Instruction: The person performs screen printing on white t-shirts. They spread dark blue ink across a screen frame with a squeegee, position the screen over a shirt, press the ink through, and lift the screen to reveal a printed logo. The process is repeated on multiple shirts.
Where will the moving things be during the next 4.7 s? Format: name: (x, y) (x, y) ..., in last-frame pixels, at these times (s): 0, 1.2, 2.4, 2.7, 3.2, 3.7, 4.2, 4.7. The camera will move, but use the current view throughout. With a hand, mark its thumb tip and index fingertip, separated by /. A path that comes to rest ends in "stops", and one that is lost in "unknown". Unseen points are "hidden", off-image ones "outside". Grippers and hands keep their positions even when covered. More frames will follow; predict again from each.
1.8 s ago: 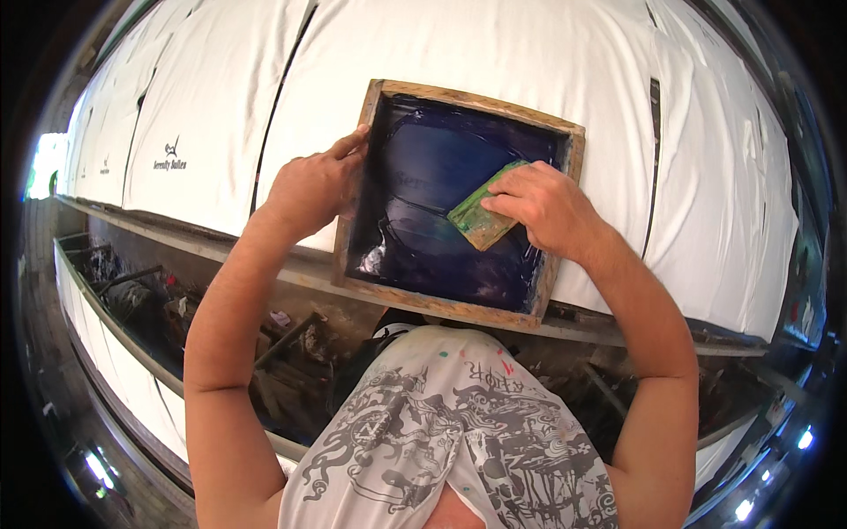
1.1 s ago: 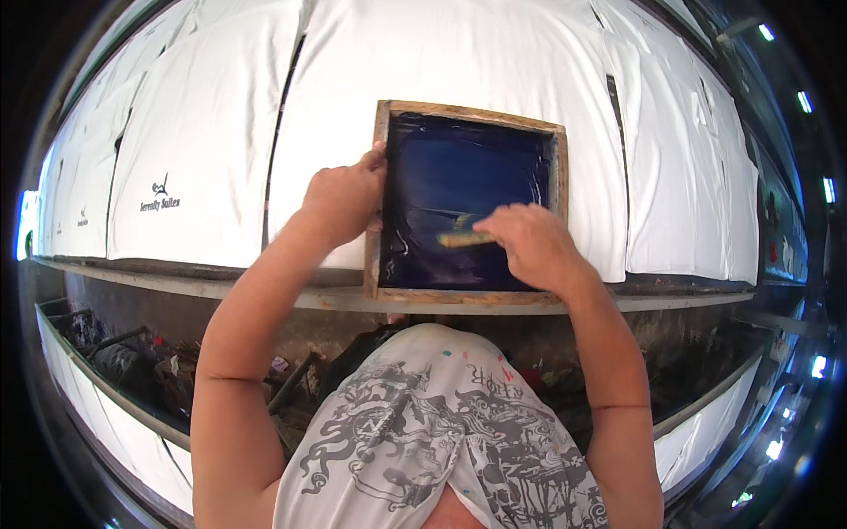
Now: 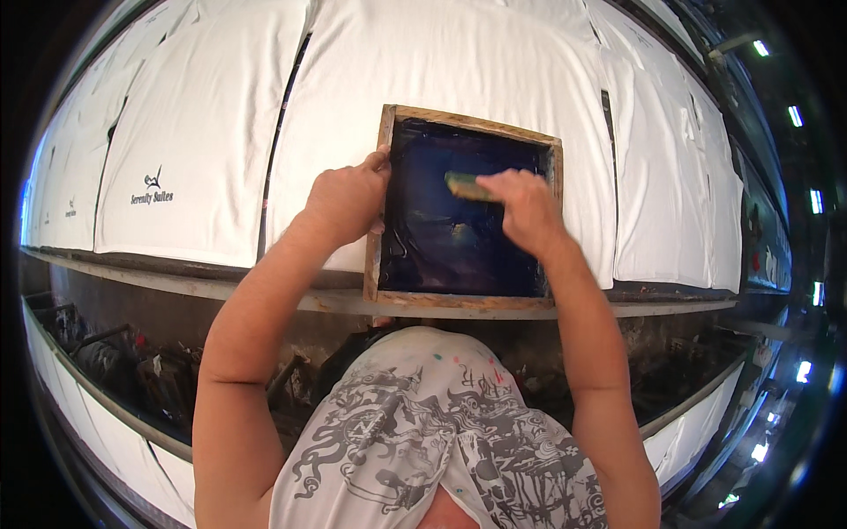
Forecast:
green wooden squeegee: (478, 188) (457, 188) (439, 235) (435, 211) (481, 184) (464, 184) (451, 227) (479, 242)
right hand: (511, 199)/(483, 181) (490, 195)/(461, 180) (467, 238)/(440, 224) (454, 219)/(435, 202) (509, 198)/(482, 180) (491, 192)/(466, 177) (485, 224)/(458, 212) (509, 248)/(480, 231)

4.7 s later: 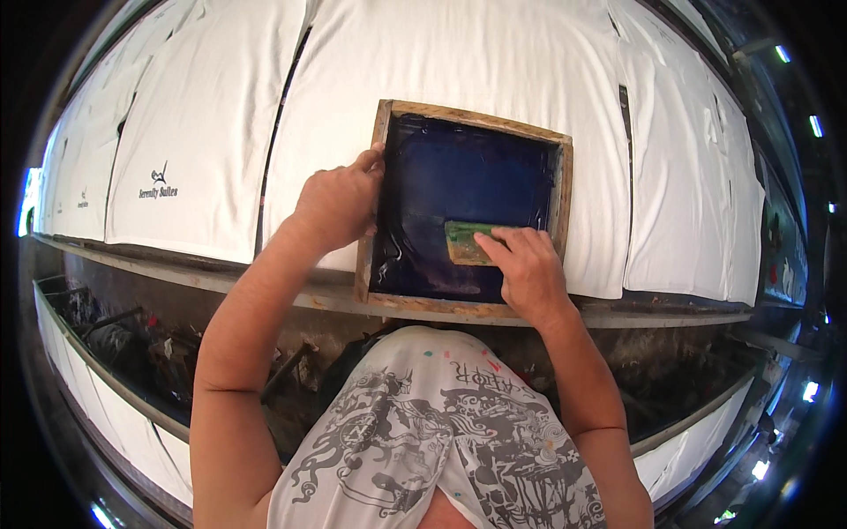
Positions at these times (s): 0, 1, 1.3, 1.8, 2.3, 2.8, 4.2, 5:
green wooden squeegee: (479, 245) (472, 139) (435, 166) (486, 210) (494, 252) (481, 284) (509, 285) (509, 285)
white t-shirt with folded-over side: (679, 179) (679, 179) (679, 179) (679, 179) (679, 179) (679, 179) (679, 179) (673, 203)
left hand: (362, 228)/(375, 166) (368, 225)/(381, 163) (363, 229)/(378, 169) (353, 227)/(373, 168) (353, 223)/(374, 161) (360, 218)/(378, 159) (643, 289)/(644, 288) (660, 291)/(662, 285)
right hand: (511, 253)/(481, 234) (506, 158)/(478, 137) (469, 170)/(439, 157) (505, 205)/(484, 203) (511, 261)/(496, 245) (479, 311)/(485, 275) (647, 390)/(650, 391) (691, 297)/(693, 297)

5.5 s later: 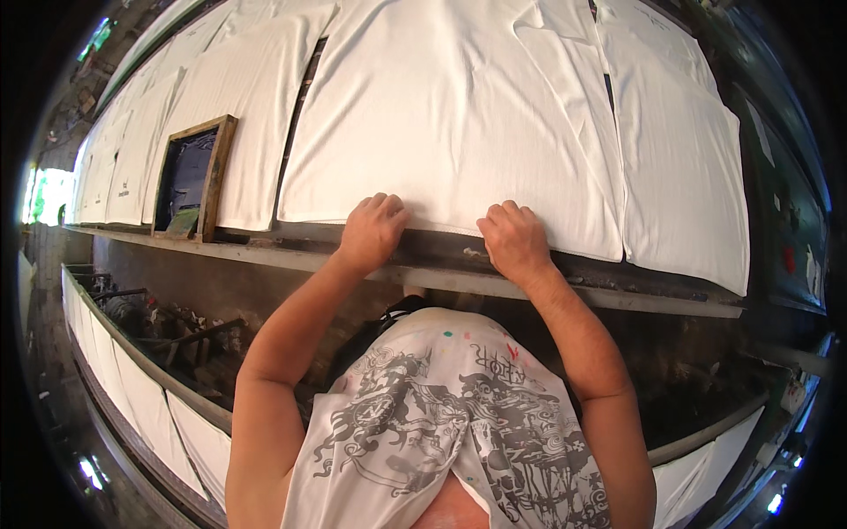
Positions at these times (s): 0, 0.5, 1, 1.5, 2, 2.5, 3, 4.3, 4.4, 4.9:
white t-shirt with folded-over side: (450, 119) (454, 110) (452, 111) (451, 104) (447, 111) (454, 94) (441, 108) (464, 118) stops
left hand: (400, 224)/(407, 216) (397, 230)/(407, 221) (400, 238)/(412, 225) (333, 211)/(343, 198) (307, 212)/(287, 198) (298, 179)/(304, 179) (276, 184)/(281, 176) (320, 216)/(316, 188) (355, 233)/(359, 218) (366, 235)/(380, 228)
right hand: (490, 233)/(492, 235) (498, 237)/(502, 241) (502, 241)/(503, 243) (534, 232)/(533, 231) (537, 236)/(547, 224) (527, 211)/(517, 208) (538, 222)/(533, 219) (619, 252)/(636, 236) (615, 251)/(629, 229) (613, 255)/(611, 250)

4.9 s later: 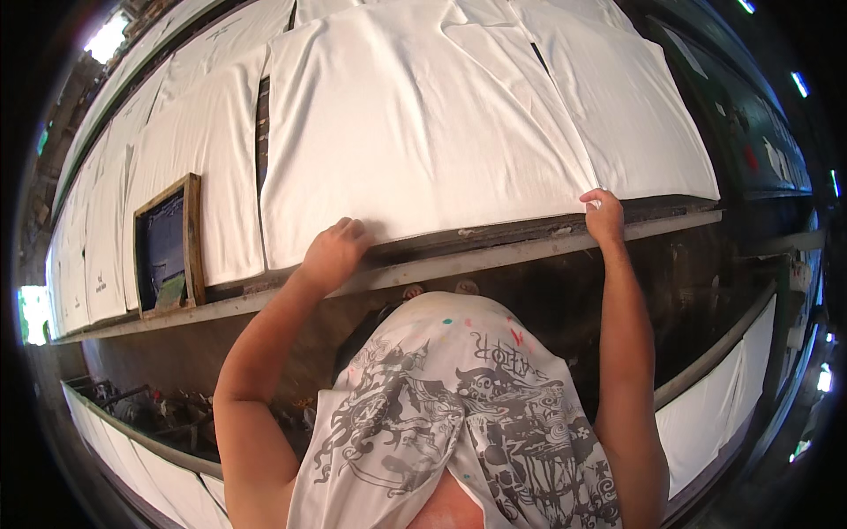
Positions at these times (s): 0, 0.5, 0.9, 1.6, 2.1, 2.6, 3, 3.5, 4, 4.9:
white t-shirt with folded-over side: (413, 119) (409, 118) (405, 118) (433, 116) (445, 112) (436, 117) (432, 119) (434, 137) (446, 123) (487, 101)
left hand: (357, 251)/(368, 240) (362, 256)/(371, 245) (415, 245)/(420, 232) (414, 244)/(418, 238) (466, 187)/(437, 146) (493, 196)/(462, 152) (465, 221)/(448, 178) (459, 202)/(455, 159) (465, 212)/(458, 170) (542, 200)/(538, 159)
right hand: (588, 201)/(585, 197) (595, 206)/(585, 197) (588, 192)/(602, 171) (593, 195)/(582, 177) (583, 207)/(574, 187) (588, 206)/(578, 190) (593, 208)/(582, 192) (598, 208)/(586, 191) (600, 206)/(591, 188) (629, 204)/(629, 199)

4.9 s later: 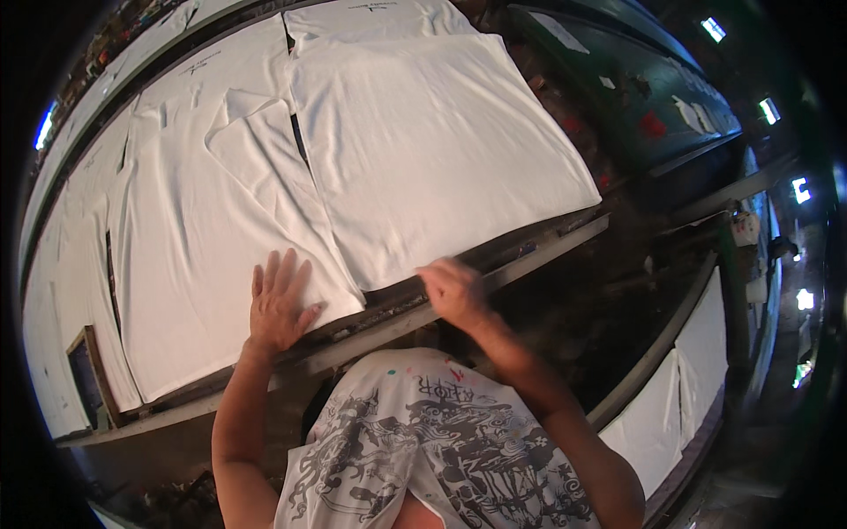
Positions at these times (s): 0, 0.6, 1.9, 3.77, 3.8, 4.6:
white t-shirt: (437, 152) (450, 145) (446, 149) (448, 162) (448, 163) (457, 158)
left hand: (315, 305)/(302, 261) (401, 285)/(409, 269) (423, 269)/(433, 247) (379, 310)/(386, 298) (377, 310)/(384, 299) (381, 300)/(386, 292)
right hand: (425, 276)/(422, 271) (515, 230)/(511, 224) (521, 231)/(518, 225) (527, 238)/(522, 237) (528, 237)/(522, 236) (560, 214)/(554, 209)

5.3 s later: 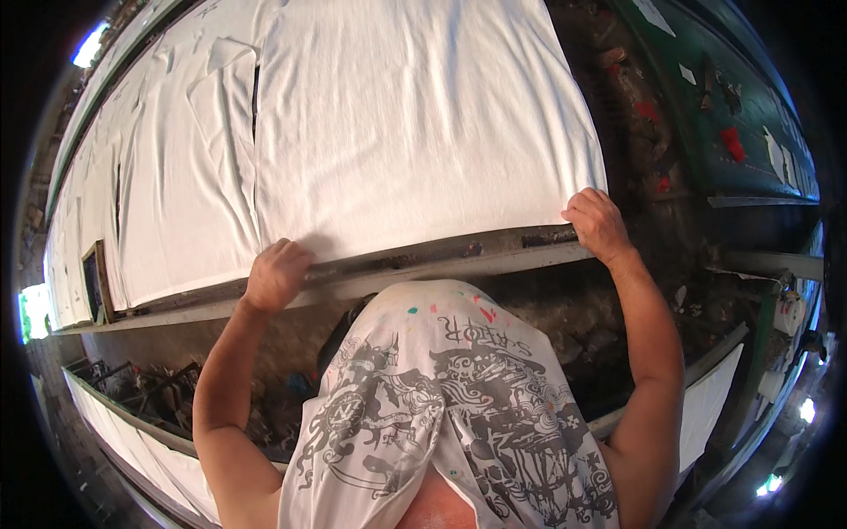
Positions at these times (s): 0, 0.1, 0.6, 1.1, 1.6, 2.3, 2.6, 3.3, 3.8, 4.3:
white t-shirt: (421, 119) (424, 117) (424, 108) (430, 113) (429, 121) (425, 116) (429, 121) (422, 106) (419, 101) (403, 97)
left hand: (301, 270)/(309, 261) (302, 271)/(309, 261) (395, 224)/(397, 175) (422, 224)/(436, 177) (436, 231)/(445, 185) (437, 151)/(430, 108) (464, 171)/(471, 132) (378, 200)/(377, 152) (338, 171)/(322, 135) (368, 194)/(347, 149)
right hand: (574, 215)/(569, 213) (573, 213)/(568, 213) (616, 203)/(608, 180) (615, 186)/(616, 183) (602, 201)/(612, 179) (614, 204)/(620, 182) (612, 204)/(618, 183) (610, 205)/(616, 185) (614, 201)/(618, 183) (469, 124)/(493, 81)

